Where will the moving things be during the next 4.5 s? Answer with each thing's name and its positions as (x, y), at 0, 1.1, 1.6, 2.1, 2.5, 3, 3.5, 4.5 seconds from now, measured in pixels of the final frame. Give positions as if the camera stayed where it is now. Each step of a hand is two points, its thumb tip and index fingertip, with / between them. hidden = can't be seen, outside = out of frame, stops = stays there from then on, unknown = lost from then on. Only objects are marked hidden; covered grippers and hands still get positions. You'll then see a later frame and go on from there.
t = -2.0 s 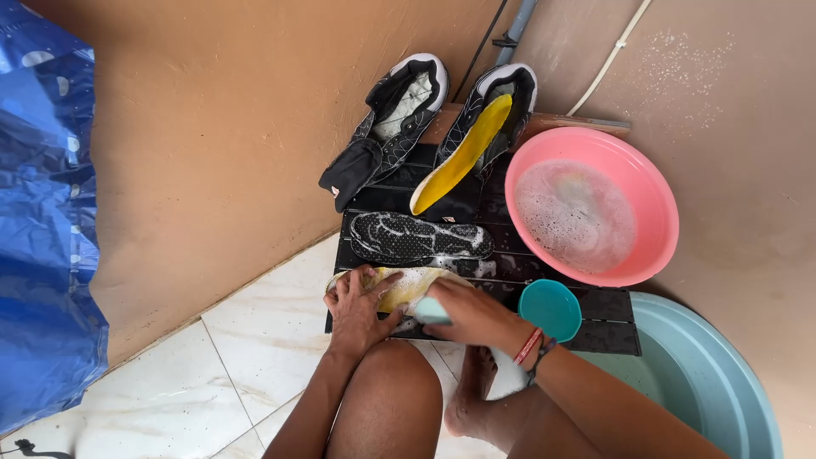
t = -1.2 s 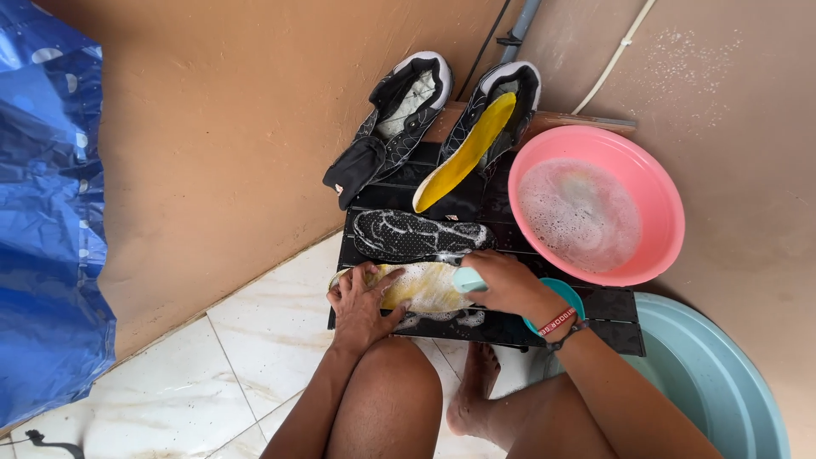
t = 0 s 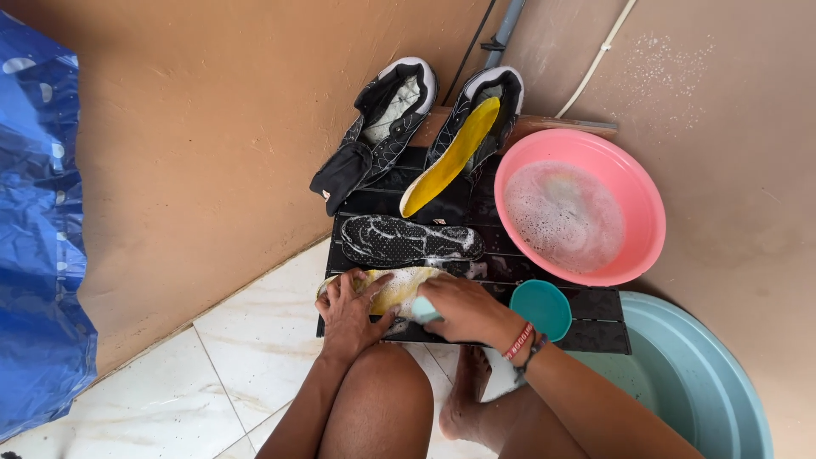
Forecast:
light blue scrub brush: (425, 309) (424, 285) (438, 255) (475, 236) (447, 264) (454, 265) (430, 304) (440, 272)
left hand: (394, 312)/(390, 278) (397, 309)/(390, 275) (387, 318)/(389, 282) (385, 278)/(393, 267) (388, 305)/(397, 279) (387, 311)/(400, 292) (388, 315)/(399, 292) (391, 320)/(391, 287)
right hand: (427, 329)/(419, 299) (416, 299)/(428, 287) (424, 268)/(442, 253) (457, 241)/(476, 232) (439, 277)/(454, 256) (446, 282)/(458, 262) (424, 325)/(423, 296) (430, 286)/(446, 265)

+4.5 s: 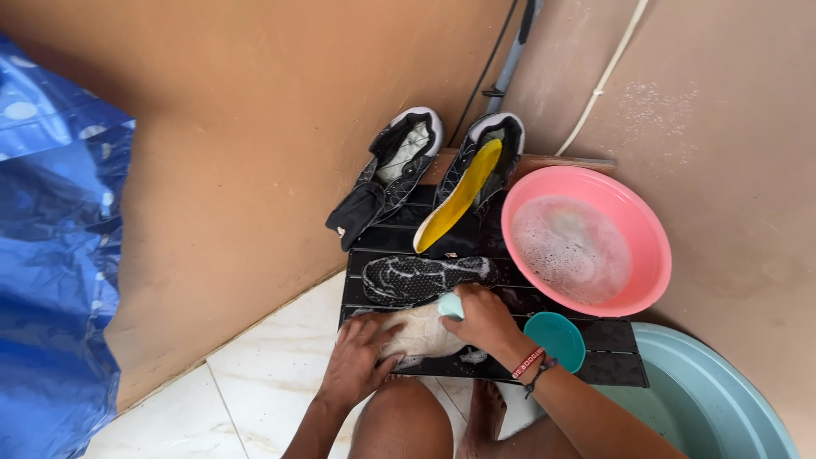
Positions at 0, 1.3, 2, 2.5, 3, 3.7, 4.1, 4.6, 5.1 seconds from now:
light blue scrub brush: (451, 306) (416, 310) (378, 337) (375, 313) (390, 329) (401, 349) (405, 334) (378, 354) (444, 319)
left hand: (405, 354)/(404, 321) (390, 363)/(383, 332) (361, 359)/(349, 346) (362, 358)/(351, 340) (360, 355)/(350, 347) (360, 348)/(352, 340) (359, 350)/(349, 341) (356, 351)/(350, 336) (356, 348)/(348, 333)
right hand: (442, 320)/(457, 298) (409, 326)/(421, 305) (374, 351)/(387, 339) (369, 330)/(380, 318) (384, 347)/(390, 336) (401, 371)/(390, 349) (397, 354)/(406, 334) (375, 375)/(368, 350) (445, 339)/(437, 315)

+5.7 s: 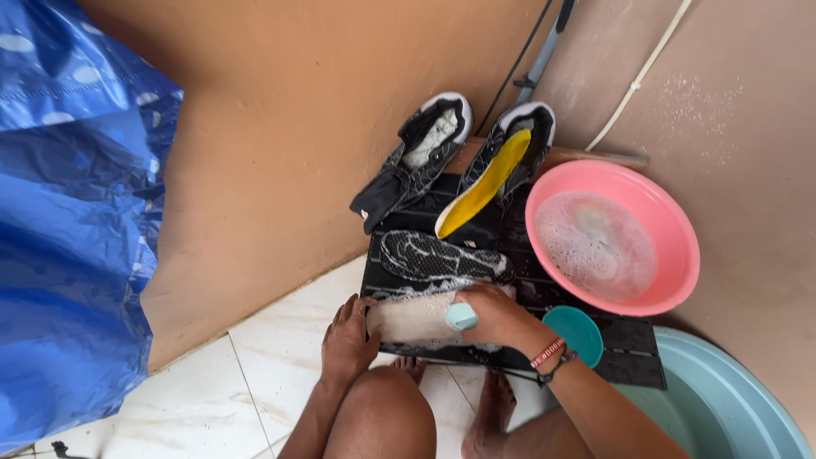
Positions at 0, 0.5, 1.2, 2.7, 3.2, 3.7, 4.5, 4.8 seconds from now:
light blue scrub brush: (460, 316) (448, 295) (416, 289) (513, 253) (516, 253) (529, 251) (570, 242) (578, 256)
yellow insole with beige underside: (436, 317) (436, 312) (438, 314) (432, 258) stops
yellow insole: (486, 185) (486, 185) (486, 185) (486, 185) (476, 192) (437, 300) (447, 317) (443, 316)
left hand: (375, 332)/(373, 303) (409, 348)/(413, 324) (404, 350)/(412, 326) (405, 240)/(398, 220) (441, 227)/(437, 218) (385, 322)/(387, 311) (405, 341)/(406, 294) (402, 343)/(399, 296)
right hand: (467, 334)/(461, 316) (446, 314)/(454, 294) (413, 308)/(418, 285) (497, 267)/(510, 256) (499, 266)/(512, 251) (520, 249)/(528, 245) (566, 233)/(568, 239) (564, 263)/(580, 264)

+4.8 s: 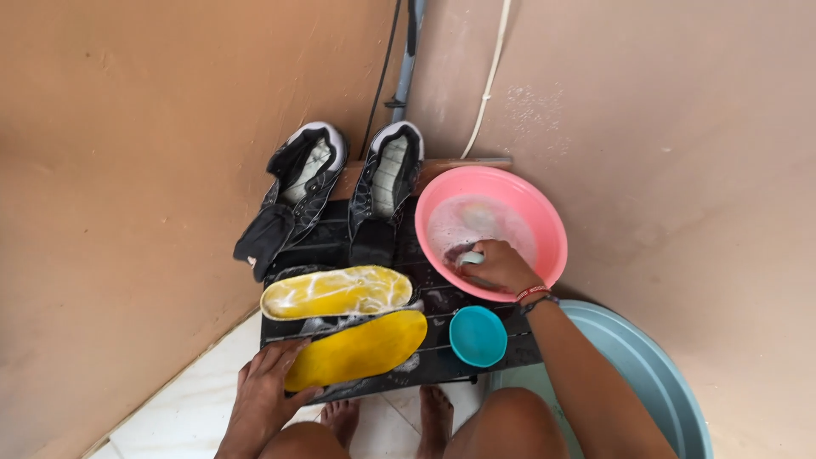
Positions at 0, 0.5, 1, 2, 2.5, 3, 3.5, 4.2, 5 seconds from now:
light blue scrub brush: (471, 259) (471, 253) (326, 360) (305, 365) (302, 368) (288, 371) (293, 375) (296, 374) (295, 357)
left hand: (318, 392)/(306, 341) (317, 389)/(303, 340) (315, 395)/(303, 347) (301, 396)/(295, 360) (301, 396)/(293, 358) (297, 397)/(288, 355) stops
right hand: (459, 268)/(474, 265) (457, 263)/(472, 257) (324, 377)/(326, 356) (298, 381)/(317, 366) (294, 385)/(314, 368) (280, 388)/(299, 369) (283, 393)/(305, 379) (289, 394)/(304, 378) (284, 371)/(311, 357)

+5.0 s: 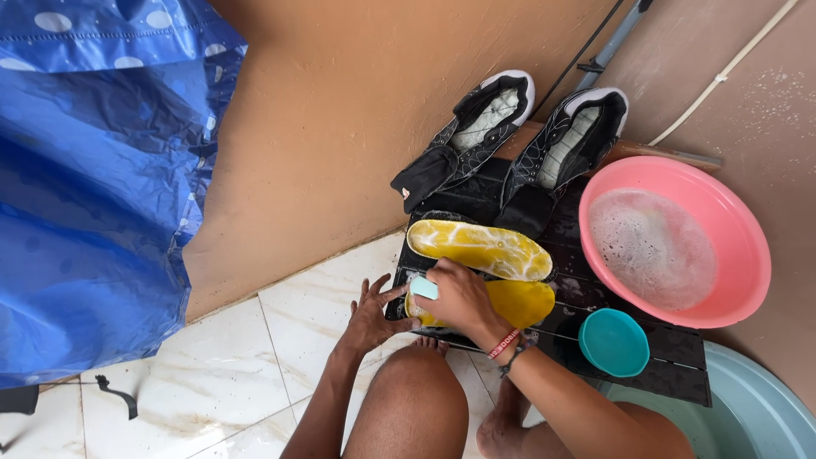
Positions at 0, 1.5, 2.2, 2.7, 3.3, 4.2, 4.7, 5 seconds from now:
light blue scrub brush: (425, 288) (478, 302) (470, 306) (463, 305) (506, 295) (472, 304) (473, 303) (470, 297)
yellow insole: (486, 303) (472, 315) (477, 319) (482, 304) stops
left hand: (419, 328)/(412, 285) (411, 326)/(416, 291) (438, 325)/(449, 309) (452, 327)/(449, 306) (456, 326)/(442, 291) (451, 325)/(441, 284) stops
right hand: (412, 297)/(438, 294) (462, 308)/(484, 312) (456, 310)/(479, 315) (448, 311)/(469, 309) (492, 301)/(512, 297) (456, 310)/(473, 300) (458, 309)/(471, 300) (455, 303)/(471, 291)

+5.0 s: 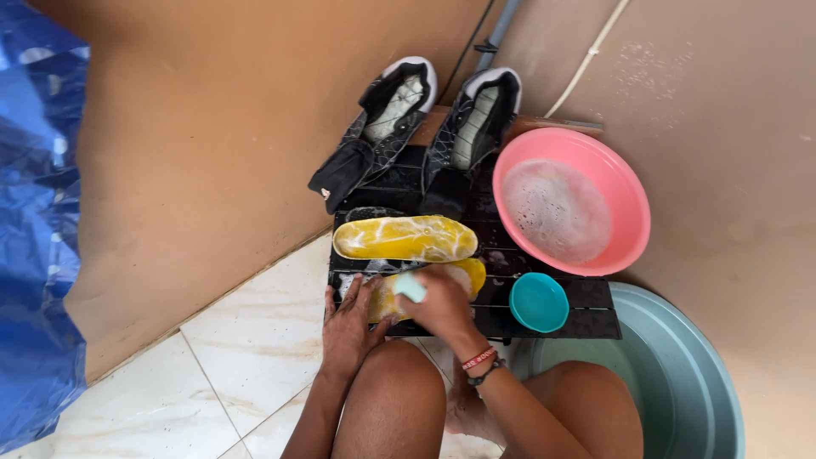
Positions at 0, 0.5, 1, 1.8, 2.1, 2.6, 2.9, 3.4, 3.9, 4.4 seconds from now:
light blue scrub brush: (409, 287) (402, 285) (446, 275) (454, 281) (457, 264) (467, 252) (452, 288) (441, 299) (457, 282) (436, 305)
yellow insole: (420, 288) (422, 288) (420, 291) (416, 294) (412, 295) (414, 296) (411, 294) (402, 290) stops
left hand: (394, 318)/(381, 278) (397, 319)/(377, 281) (394, 317)/(377, 277) (392, 318)/(377, 278) (397, 328)/(383, 282) (385, 335)/(382, 297) (367, 328)/(379, 302) (413, 310)/(405, 277) stops
right hand: (395, 296)/(410, 281) (391, 293)/(404, 285) (437, 284)/(451, 277) (442, 291)/(454, 276) (442, 269)/(458, 265) (463, 271)/(470, 261) (439, 296)/(453, 297) (431, 309)/(454, 304) (451, 288)/(466, 292) (433, 315)/(449, 313)

